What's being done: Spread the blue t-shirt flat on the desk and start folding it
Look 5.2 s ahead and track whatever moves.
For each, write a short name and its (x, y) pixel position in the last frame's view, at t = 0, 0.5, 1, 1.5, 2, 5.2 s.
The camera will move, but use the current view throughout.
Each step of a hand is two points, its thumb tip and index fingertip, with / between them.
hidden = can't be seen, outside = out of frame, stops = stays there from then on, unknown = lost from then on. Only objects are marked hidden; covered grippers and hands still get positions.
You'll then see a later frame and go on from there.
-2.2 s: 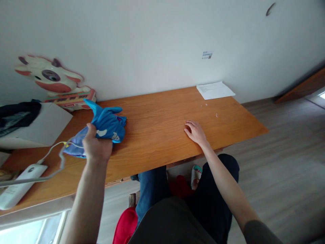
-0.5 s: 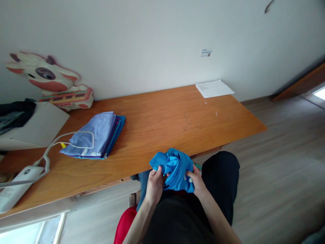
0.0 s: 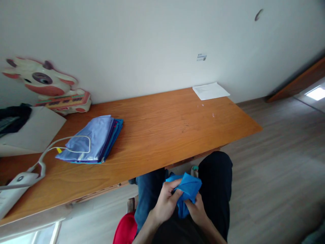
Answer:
blue t-shirt: (186, 190) (182, 194) (179, 186) (175, 187) (182, 201) hidden
left hand: (183, 187)/(187, 191) (162, 186)/(159, 199) (165, 176)/(169, 185) (164, 182)/(166, 194) (172, 187)/(175, 186) unknown
right hand: (183, 196)/(183, 195) (199, 186)/(199, 171) (186, 181)/(182, 180) (184, 183)/(180, 184) (195, 179)/(194, 180) unknown

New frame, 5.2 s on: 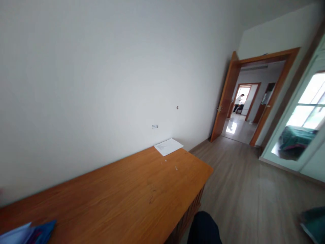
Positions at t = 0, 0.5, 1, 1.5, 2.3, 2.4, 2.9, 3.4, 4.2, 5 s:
blue t-shirt: hidden outside outside outside outside outside (138, 226) (134, 235) (138, 224) (142, 225)

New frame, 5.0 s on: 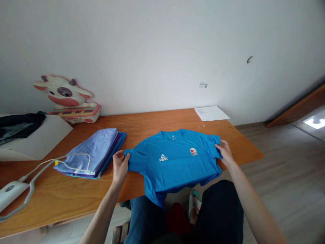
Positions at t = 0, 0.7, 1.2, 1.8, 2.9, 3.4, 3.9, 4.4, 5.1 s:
blue t-shirt: (177, 163) (176, 163) (177, 163) (176, 161) (177, 159) (181, 168) (184, 181) (181, 161) (179, 159)
left hand: (130, 153)/(124, 151) (166, 156)/(163, 148) (164, 155)/(157, 145) (161, 154)/(153, 144) (155, 197)/(144, 194) (144, 205)/(148, 205) (161, 223)/(161, 225) (136, 165)/(139, 162) (131, 171)/(129, 174)
right hand: (215, 144)/(219, 141) (191, 150)/(189, 143) (195, 143)/(200, 137) (194, 145)/(194, 137) unknown

